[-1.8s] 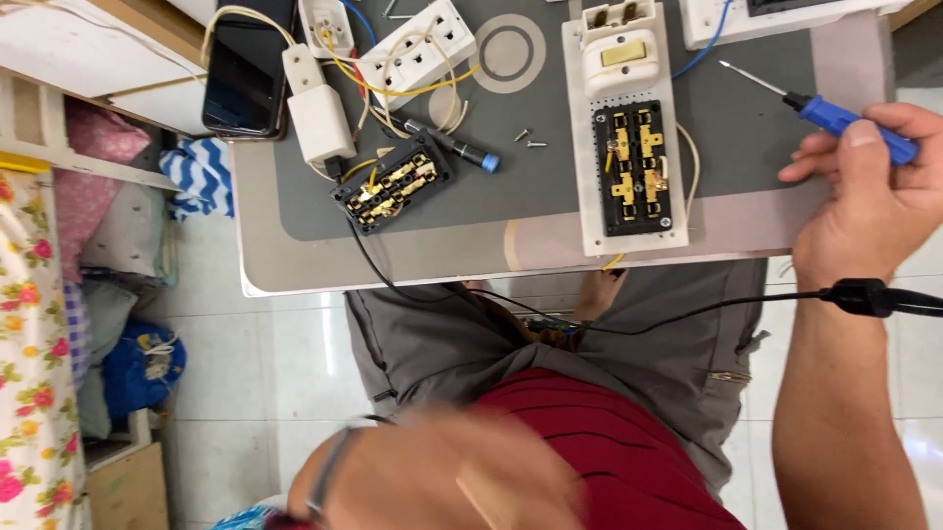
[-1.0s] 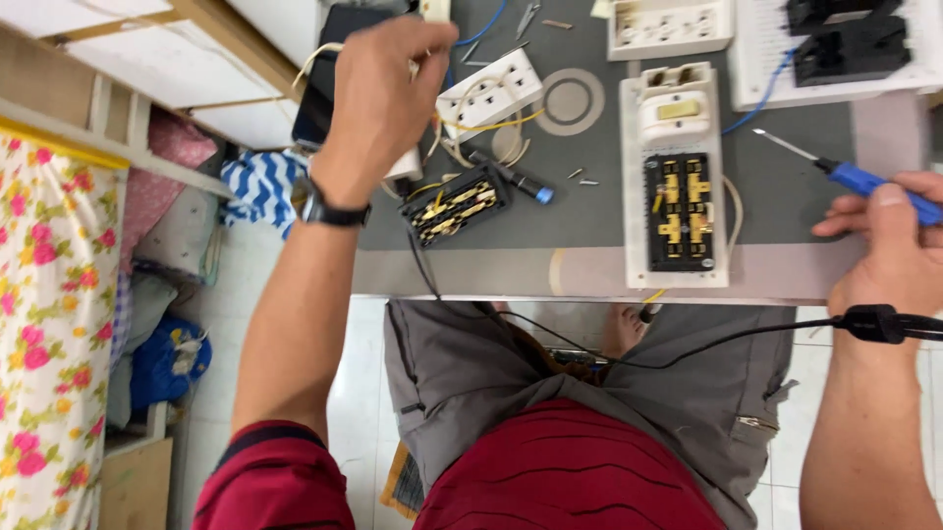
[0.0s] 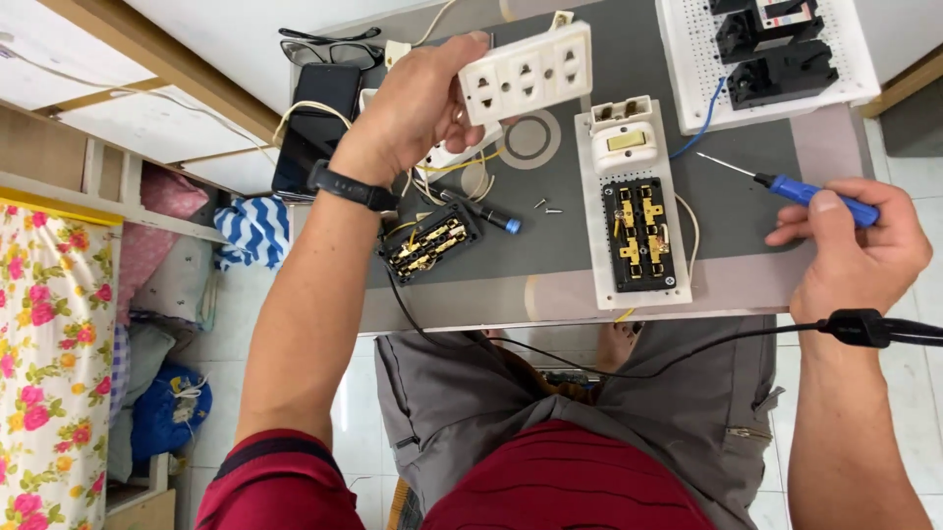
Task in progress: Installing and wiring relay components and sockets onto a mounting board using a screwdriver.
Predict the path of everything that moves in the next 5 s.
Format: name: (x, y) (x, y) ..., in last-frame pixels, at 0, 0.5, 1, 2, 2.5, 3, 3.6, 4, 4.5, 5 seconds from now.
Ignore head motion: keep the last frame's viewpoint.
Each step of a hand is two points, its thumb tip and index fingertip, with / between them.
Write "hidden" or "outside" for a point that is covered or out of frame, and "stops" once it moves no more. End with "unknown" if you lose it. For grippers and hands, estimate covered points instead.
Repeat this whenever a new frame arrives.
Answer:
white three-outlet socket cover: (526, 74) (519, 271) (522, 280) (647, 224) (642, 228) stops
left hand: (485, 43)/(484, 90) (557, 213)/(489, 233) (531, 347)/(506, 244) (633, 296)/(638, 184) (622, 304)/(649, 198) (636, 279)/(651, 209) (528, 203)/(523, 201) (542, 214)/(535, 215) (583, 191)/(576, 203) (641, 189)/(606, 208)

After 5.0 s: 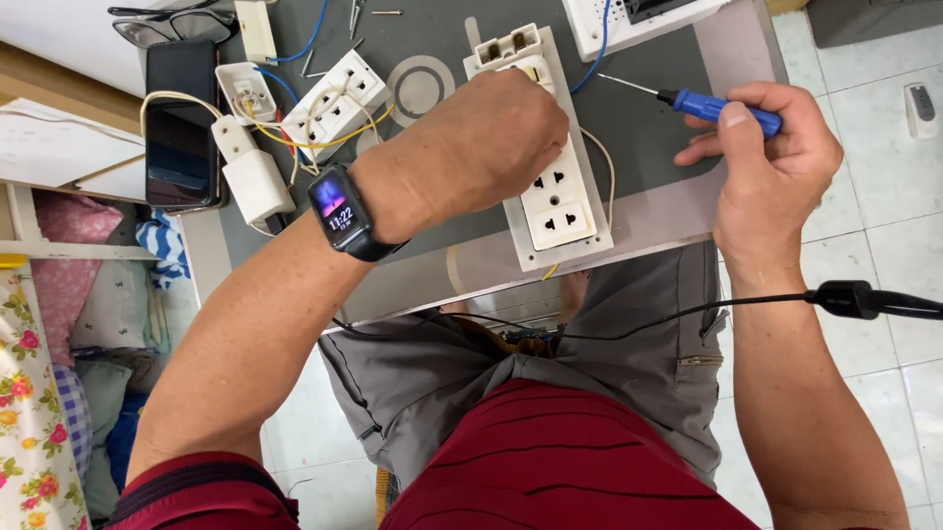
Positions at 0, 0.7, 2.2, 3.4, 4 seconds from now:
blue-handled screwdriver: (697, 105) (697, 103) (664, 172) (700, 173) (643, 176)
left hand: (542, 133)/(506, 162) (435, 164)/(449, 161) (542, 199)/(525, 216) (551, 199)/(559, 194) (552, 237)/(545, 198)
right hand: (734, 107)/(726, 105) (733, 106)/(730, 102) (710, 165)/(715, 152) (740, 146)/(761, 115) (653, 159)/(654, 129)

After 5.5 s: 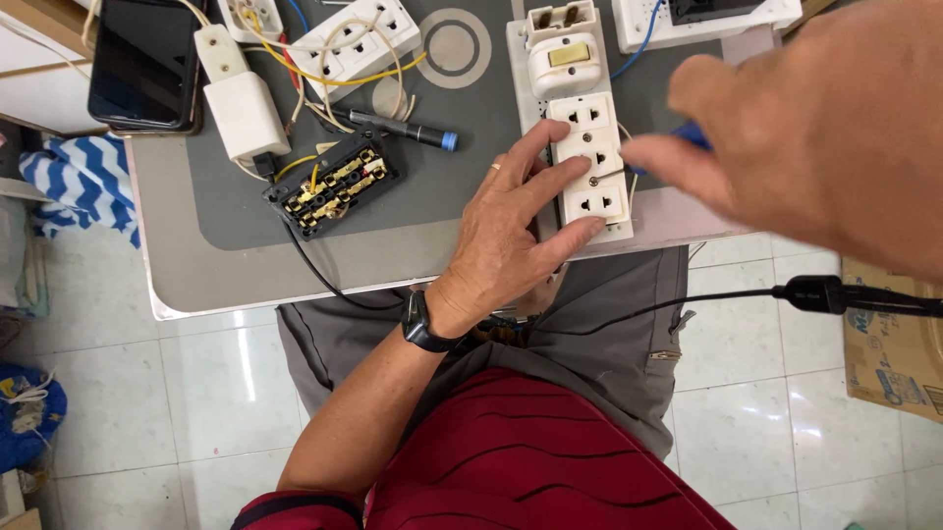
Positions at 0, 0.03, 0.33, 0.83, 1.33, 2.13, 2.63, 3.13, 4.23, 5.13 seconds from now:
blue-handled screwdriver: (684, 137) (691, 133) (685, 136) (665, 154) (664, 135) (668, 143) (686, 88) (673, 68) (684, 78) (658, 91)
right hand: (630, 166)/(740, 116) (631, 169)/(761, 122) (625, 166)/(744, 120) (642, 183)/(701, 117) (618, 169)/(728, 111) (644, 178)/(671, 125) (653, 93)/(684, 74) (634, 94)/(708, 55) (649, 103)/(723, 52) (631, 122)/(637, 59)

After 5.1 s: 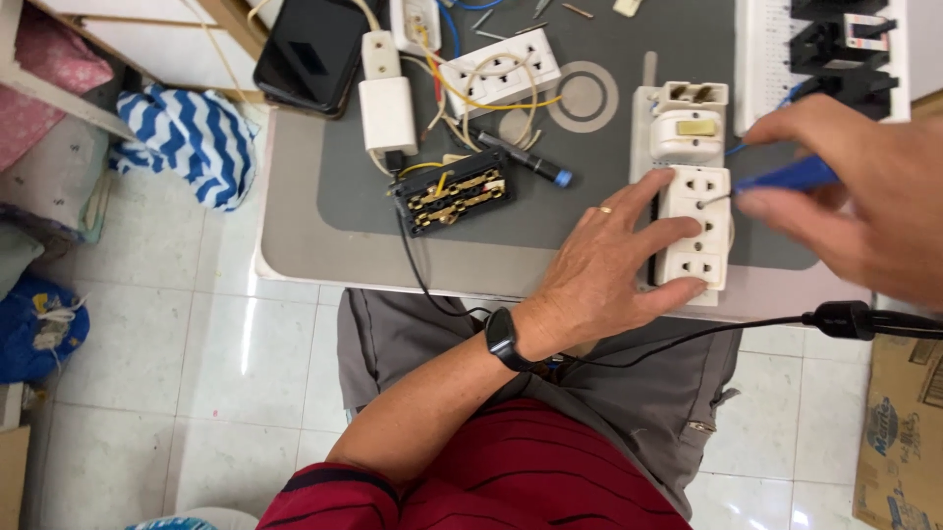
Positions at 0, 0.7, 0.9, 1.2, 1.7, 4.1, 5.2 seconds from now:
blue-handled screwdriver: (781, 180) (799, 163) (825, 183) (893, 214) (833, 225) hidden (808, 223)
white three-outlet socket cover: (697, 227) (692, 226) (695, 225) (689, 228) (681, 234) stops
white triple socket with attached wires: (500, 72) (500, 72) (500, 72) (500, 72) (500, 72) (500, 72) outside
small open white socket box: (415, 24) (415, 24) (415, 24) (415, 24) (415, 24) (415, 24) (419, 53)
left hand: (696, 283)/(694, 233) (693, 282)/(690, 232) (696, 288)/(693, 218) (688, 307)/(705, 191) (683, 301)/(735, 193) (351, 21)/(331, 16) (512, 4)/outside
right hand: (748, 201)/(765, 147) (771, 152)/(793, 152) (850, 162)/(851, 162) (934, 205)/(924, 214) (869, 222)/(860, 229) unknown

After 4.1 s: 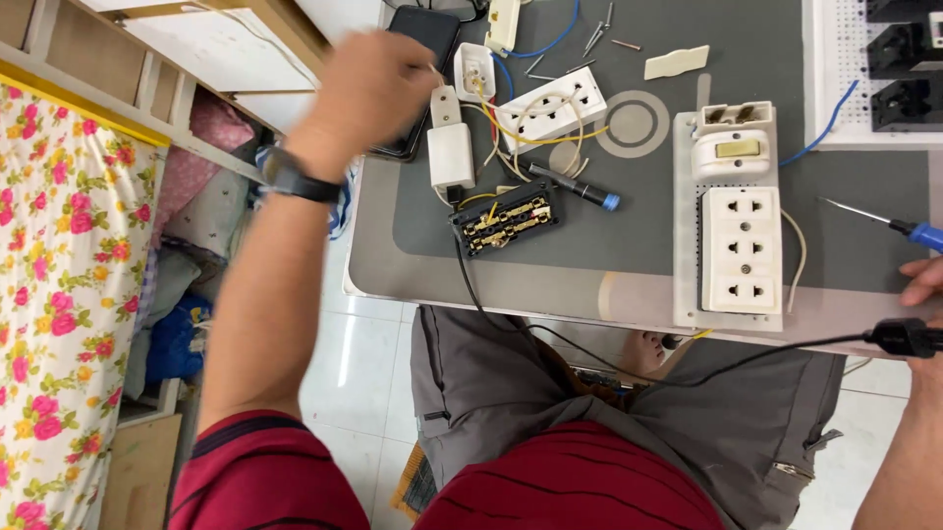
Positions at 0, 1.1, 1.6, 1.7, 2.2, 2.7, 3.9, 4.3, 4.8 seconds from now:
blue-handled screwdriver: hidden (936, 238) (921, 236) (915, 235) (928, 237) outside outside stops
white triple socket with attached wires: (551, 110) (544, 44) (621, 144) (627, 159) stops
small beige fuse cover: hidden hidden hidden hidden (541, 140) (788, 104) (779, 112) (777, 113) (813, 102)
small open white socket box: (474, 72) (484, 99) (474, 95) stops
left hand: (429, 81)/(414, 79) (562, 52)/(508, 40) (576, 157)/(604, 89) (527, 127)/(536, 110) (517, 143)/(501, 153) (756, 90)/(713, 115) (757, 101)/(705, 103) (751, 100)/(701, 108) (775, 100)/(769, 105)

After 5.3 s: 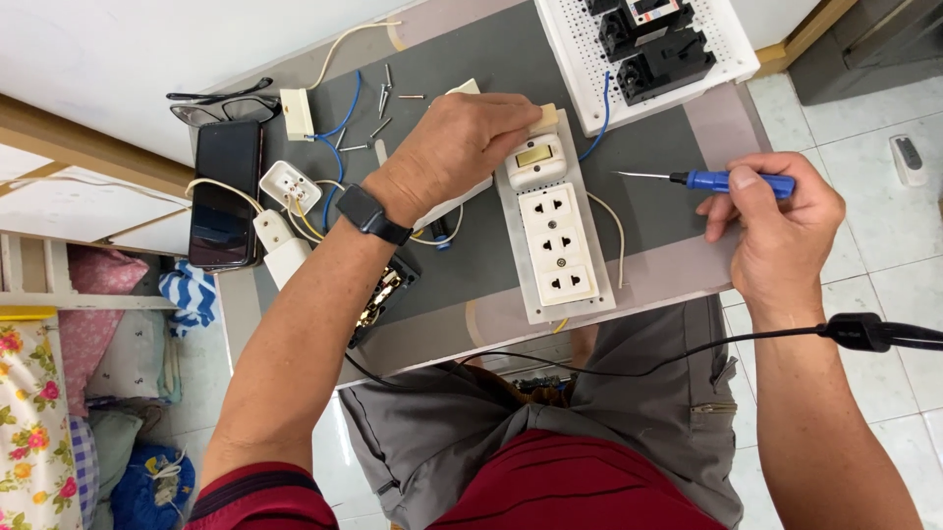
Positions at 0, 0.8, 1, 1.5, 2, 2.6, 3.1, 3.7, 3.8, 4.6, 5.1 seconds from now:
left hand: (523, 124)/(532, 126) (520, 133)/(527, 127) (522, 133)/(532, 124) (508, 133)/(539, 116) (528, 133)/(550, 117) (513, 123)/(517, 134) (520, 120)/(515, 137) (516, 120)/(527, 127) (515, 122)/(525, 132) (504, 128)/(537, 100) (535, 181)/(560, 84)

